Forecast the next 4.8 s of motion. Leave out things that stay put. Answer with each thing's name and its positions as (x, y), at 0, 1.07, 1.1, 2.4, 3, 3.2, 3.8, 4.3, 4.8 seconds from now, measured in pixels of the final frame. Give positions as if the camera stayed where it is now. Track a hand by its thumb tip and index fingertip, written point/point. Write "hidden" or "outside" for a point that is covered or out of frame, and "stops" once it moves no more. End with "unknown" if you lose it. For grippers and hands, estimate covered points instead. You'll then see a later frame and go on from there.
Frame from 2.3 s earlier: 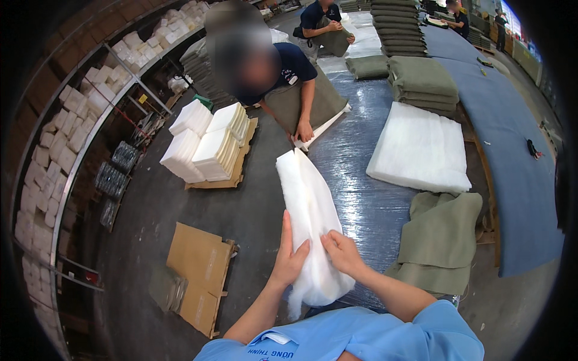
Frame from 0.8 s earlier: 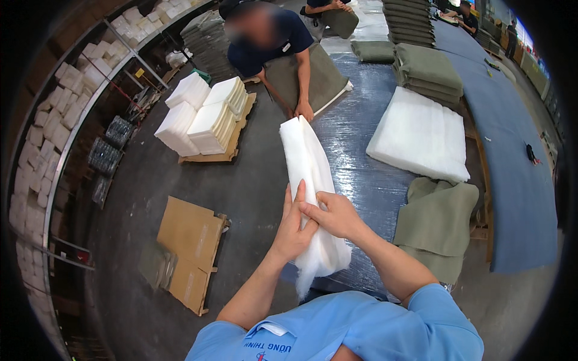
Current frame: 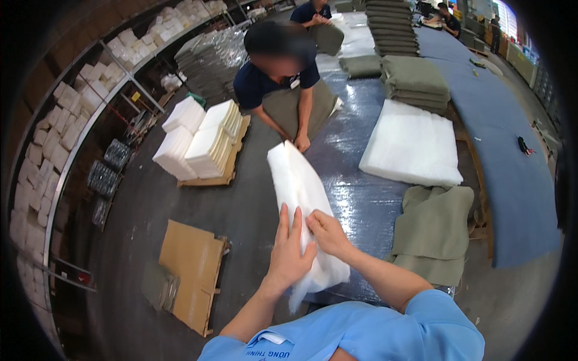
white batting-wrapped foam cushion: (304, 217) (304, 215) (304, 216) (318, 209) (316, 206) (320, 205) (322, 211) (325, 206) (322, 205)
left hand: (311, 244)/(295, 209) (278, 242)/(280, 225) (280, 245)/(282, 228) (324, 247)/(330, 217) (332, 253)/(340, 211) (335, 254)/(342, 212) (339, 254)/(342, 211) (342, 264)/(354, 235) (341, 261)/(340, 250)
right hand: (307, 217)/(310, 224) (315, 231)/(317, 242) (314, 231)/(317, 241) (343, 229)/(337, 241) (335, 234)/(338, 242) (350, 228)/(348, 237) (370, 239)/(358, 246) (352, 260)/(351, 255) (343, 272)/(343, 253)

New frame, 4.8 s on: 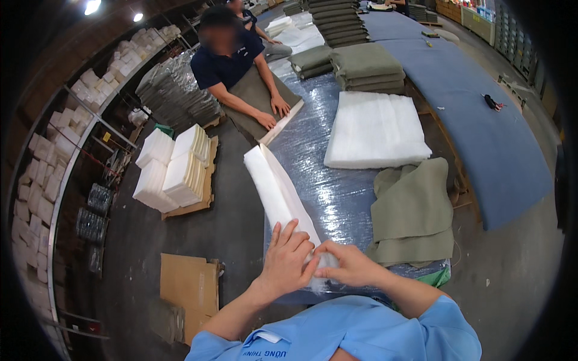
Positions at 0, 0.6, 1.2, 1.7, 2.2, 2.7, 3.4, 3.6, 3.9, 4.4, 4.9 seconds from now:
white batting-wrapped foam cushion: (284, 212) (281, 221) (283, 218) (277, 218) (278, 226) (266, 213) (306, 182) (303, 183) (288, 191) (280, 220) (283, 223)
left hand: (315, 262)/(311, 252) (294, 271)/(295, 254) (310, 292)/(266, 257) (320, 280)/(288, 256) (292, 281)/(270, 260) (262, 244)/(241, 220) (321, 254)/(293, 235) (302, 237)/(286, 216) (278, 236)/(271, 209) (272, 248)/(260, 231) (269, 239)/(262, 221)
right hand: (318, 272)/(316, 254) (339, 221)/(337, 217) (306, 239)/(310, 250) (298, 257)/(311, 256) (329, 243)/(331, 244) (304, 279)/(310, 239) (301, 230)/(314, 207) (298, 200)/(314, 182) (287, 176)/(304, 170) (305, 216)/(304, 214) (299, 232)/(298, 227)

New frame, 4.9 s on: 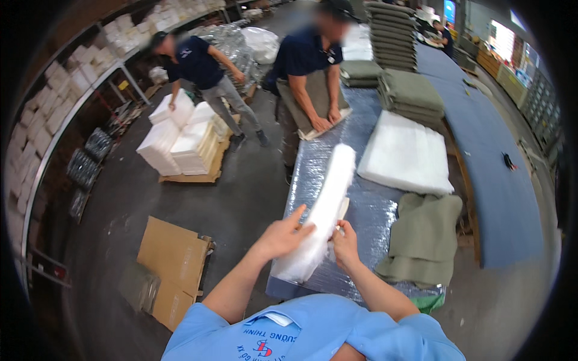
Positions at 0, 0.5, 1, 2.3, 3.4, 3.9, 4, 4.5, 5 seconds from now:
white batting-wrapped foam cushion: (321, 215) (315, 213) (306, 212) (302, 212) (299, 212) (299, 212) (299, 213) (303, 216) (304, 216)
left hand: (311, 228)/(300, 208) (312, 195)/(314, 183) (302, 221)/(303, 186) (292, 218)/(304, 197) (301, 170)/(304, 152) (310, 157)/(316, 147) (311, 158)/(318, 152) (317, 158)/(323, 153) (318, 158)/(325, 153)
right hand: (331, 228)/(331, 223) (338, 207)/(329, 210) (318, 215)/(311, 219) (313, 220)/(313, 223) (321, 169)/(320, 173) (311, 164)/(313, 169) (316, 170)/(319, 175) (325, 168)/(326, 169) (323, 180)/(324, 182)

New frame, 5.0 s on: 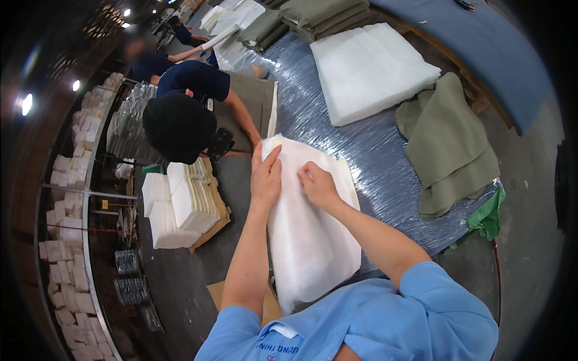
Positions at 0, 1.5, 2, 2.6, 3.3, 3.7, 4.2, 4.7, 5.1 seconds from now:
white batting-wrapped foam cushion: (310, 224) (313, 214) (311, 211) (314, 208) (291, 204) (297, 230) (292, 236) (290, 240) (323, 231)
left hand: (276, 160)/(280, 148) (288, 152)/(289, 139) (291, 155)/(292, 141) (276, 160)/(278, 147) (280, 197)/(287, 179) (273, 205)/(284, 187) (280, 238)/(228, 217) (281, 237)/(225, 185) (330, 203)/(307, 157)
right hand: (301, 173)/(304, 173) (305, 129)/(311, 144) (317, 176)/(325, 186) (313, 188)/(316, 196) (314, 177)/(318, 190) (314, 187)/(320, 203) (302, 203)/(309, 208) (313, 205)/(317, 220) (346, 209)/(346, 224)

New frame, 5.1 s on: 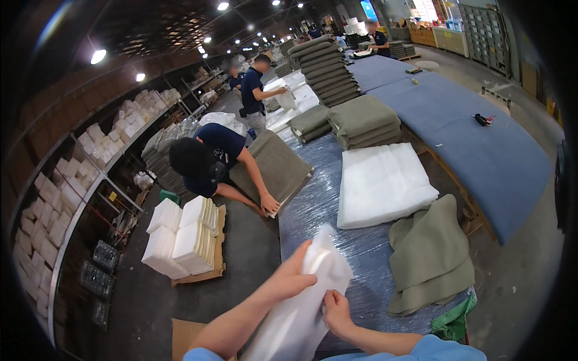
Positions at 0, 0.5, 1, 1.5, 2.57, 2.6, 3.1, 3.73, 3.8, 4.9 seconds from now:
white batting-wrapped foam cushion: (303, 298) (316, 285) (309, 294) (305, 283) (310, 288) (309, 288) (310, 286) (305, 288) (305, 288) (300, 292)
left hand: (314, 278)/(310, 243) (323, 265)/(306, 233) (292, 259)/(303, 259) (308, 254)/(302, 232) (317, 256)/(303, 231) (317, 256)/(303, 231) (302, 249)/(312, 237) (300, 243)/(307, 227) (297, 243)/(306, 228) (289, 283)/(288, 283)
right hand: (326, 290)/(322, 301) (333, 283)/(331, 294) (343, 258)/(340, 276) (328, 255)/(319, 272) (316, 265)/(322, 263) (314, 268)/(321, 264) (330, 259)/(329, 258) (307, 252)/(318, 263) (308, 251)/(317, 263) (300, 253)/(302, 263)

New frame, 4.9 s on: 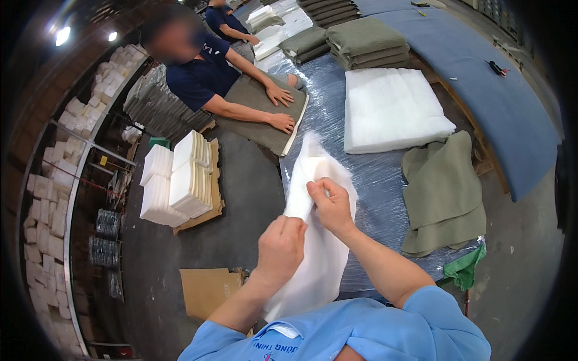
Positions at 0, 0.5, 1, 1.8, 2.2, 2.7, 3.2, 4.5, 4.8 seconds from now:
left hand: (301, 226)/(299, 225) (316, 198)/(303, 165) (323, 200)/(311, 159) (324, 188)/(316, 151) (319, 188)/(318, 156) (331, 180)/(336, 152) (335, 178)/(324, 144) (305, 184)/(316, 162) (305, 186)/(315, 162)
right hand: (309, 185)/(312, 197) (325, 185)/(326, 199) (309, 156)/(327, 169) (323, 163)/(327, 178) (340, 154)/(335, 181) (337, 148)/(329, 160) (334, 165)/(332, 179) (325, 213)/(318, 204) (330, 187)/(323, 161)

